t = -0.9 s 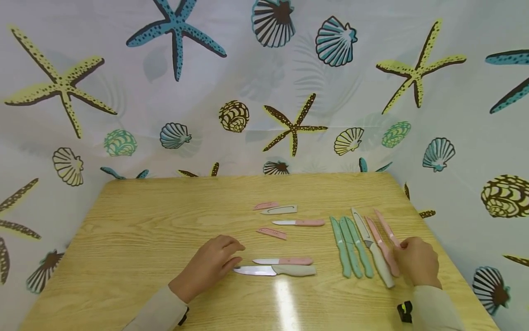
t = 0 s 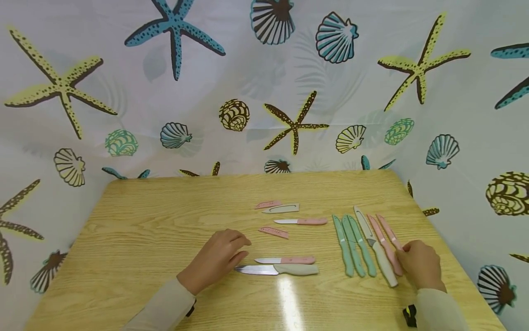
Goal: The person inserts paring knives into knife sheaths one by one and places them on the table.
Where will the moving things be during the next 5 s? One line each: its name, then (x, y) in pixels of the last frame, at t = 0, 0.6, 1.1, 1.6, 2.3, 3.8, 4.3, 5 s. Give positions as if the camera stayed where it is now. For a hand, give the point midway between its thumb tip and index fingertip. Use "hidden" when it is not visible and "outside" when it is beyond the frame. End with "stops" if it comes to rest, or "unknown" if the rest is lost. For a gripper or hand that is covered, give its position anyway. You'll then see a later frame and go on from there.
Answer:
pink knife sheath: (268, 204) (268, 204) (268, 204) (272, 203) (271, 203) (250, 225) (250, 241) (247, 240)
left hand: (252, 245) (259, 208) (263, 200) (265, 203) (262, 203) (246, 224) (244, 237) (243, 238)
right hand: (396, 246) (383, 237) (354, 254) (341, 259) (336, 261) (320, 232) (309, 221) (301, 226)

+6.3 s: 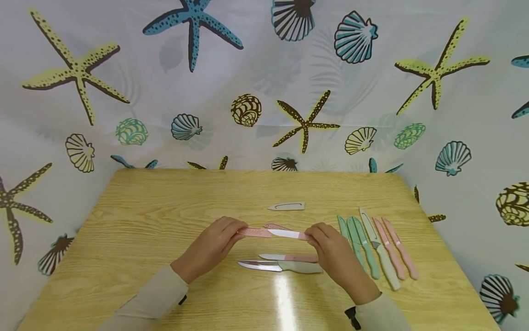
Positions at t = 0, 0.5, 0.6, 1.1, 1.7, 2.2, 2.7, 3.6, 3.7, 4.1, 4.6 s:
pink knife sheath: (255, 233) (255, 234) (256, 234) (265, 239) (262, 241) (265, 237) (269, 234) (388, 218) (398, 221) (401, 231) (401, 228)
pink-handled paring knife: (302, 236) (300, 239) (300, 239) (287, 242) (284, 244) (286, 242) (291, 242) (401, 237) (411, 240) (413, 247) (412, 245)
left hand: (248, 229) (250, 230) (251, 230) (260, 236) (258, 234) (259, 231) (264, 229) stops
right hand: (306, 234) (304, 236) (303, 237) (292, 240) (289, 243) (291, 242) (294, 241) (396, 243) (405, 248) (410, 252) (410, 250)

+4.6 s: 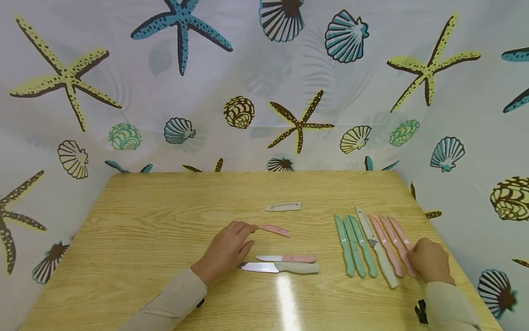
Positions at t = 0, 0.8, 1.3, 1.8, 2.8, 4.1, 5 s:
pink knife sheath: (275, 230) (275, 230) (281, 232) (281, 233) (265, 236) (249, 240) (244, 236)
pink-handled paring knife: (286, 258) (286, 258) (286, 258) (286, 258) (286, 258) (284, 258) (291, 244)
left hand: (258, 232) (274, 222) (278, 227) (276, 227) (265, 233) (249, 238) (244, 233)
right hand: (407, 250) (340, 256) (330, 266) (324, 268) (311, 257) (285, 255) (292, 244)

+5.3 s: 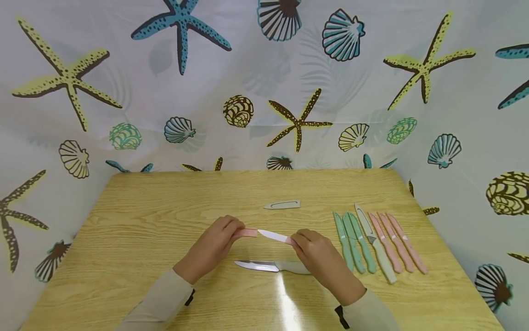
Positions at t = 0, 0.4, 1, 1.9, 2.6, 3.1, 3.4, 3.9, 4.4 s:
pink knife sheath: (246, 233) (246, 236) (251, 241) (257, 244) (289, 239) (377, 221) (406, 222) stops
pink-handled paring knife: (289, 241) (287, 245) (278, 248) (274, 250) (312, 250) (394, 241) (419, 241) stops
left hand: (246, 230) (246, 233) (252, 236) (258, 240) (263, 235) (260, 236) (259, 238) (259, 238) (265, 232)
right hand: (291, 239) (289, 243) (281, 247) (277, 247) (314, 249) (388, 241) (413, 241) stops

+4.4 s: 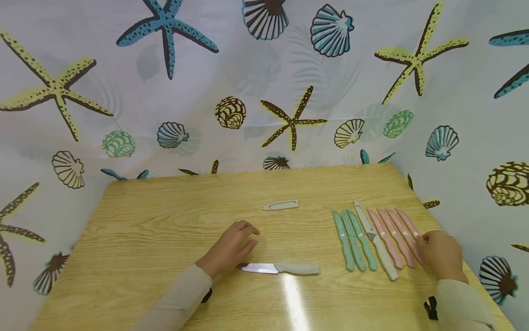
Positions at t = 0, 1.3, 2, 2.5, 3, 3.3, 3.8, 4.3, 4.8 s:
white knife sheath: (282, 205) (284, 206) (282, 210) (269, 213) (258, 225) (254, 232) (248, 235) (244, 233) (239, 228)
white-handled knife: (279, 268) (279, 268) (279, 268) (279, 268) (277, 268) (277, 267) (278, 266) (278, 266) (292, 254)
left hand: (262, 234) (279, 207) (271, 208) (259, 211) (248, 222) (245, 228) (240, 230) (235, 229) (231, 226)
right hand: (415, 236) (327, 246) (318, 251) (304, 255) (292, 262) (290, 264) (290, 264) (291, 263) (303, 255)

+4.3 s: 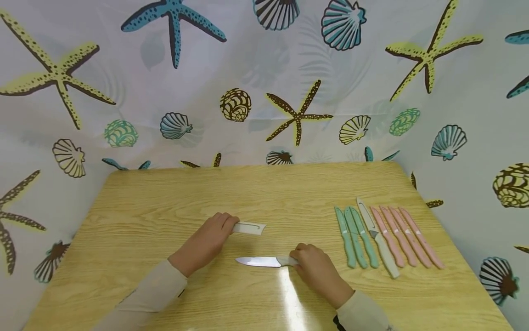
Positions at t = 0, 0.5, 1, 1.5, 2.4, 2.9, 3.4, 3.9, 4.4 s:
white knife sheath: (247, 228) (242, 223) (240, 217) (241, 217) (249, 234) (262, 240) (267, 243) (265, 243) (297, 226)
white-handled knife: (280, 261) (295, 250) (301, 243) (301, 243) (296, 245) (292, 246) (290, 247) (288, 248) (325, 239)
left hand: (238, 223) (234, 220) (234, 216) (235, 218) (238, 229) (250, 234) (256, 235) (254, 236) (254, 230)
right hand: (293, 259) (306, 252) (311, 248) (311, 246) (311, 245) (307, 247) (303, 247) (302, 249) (339, 241)

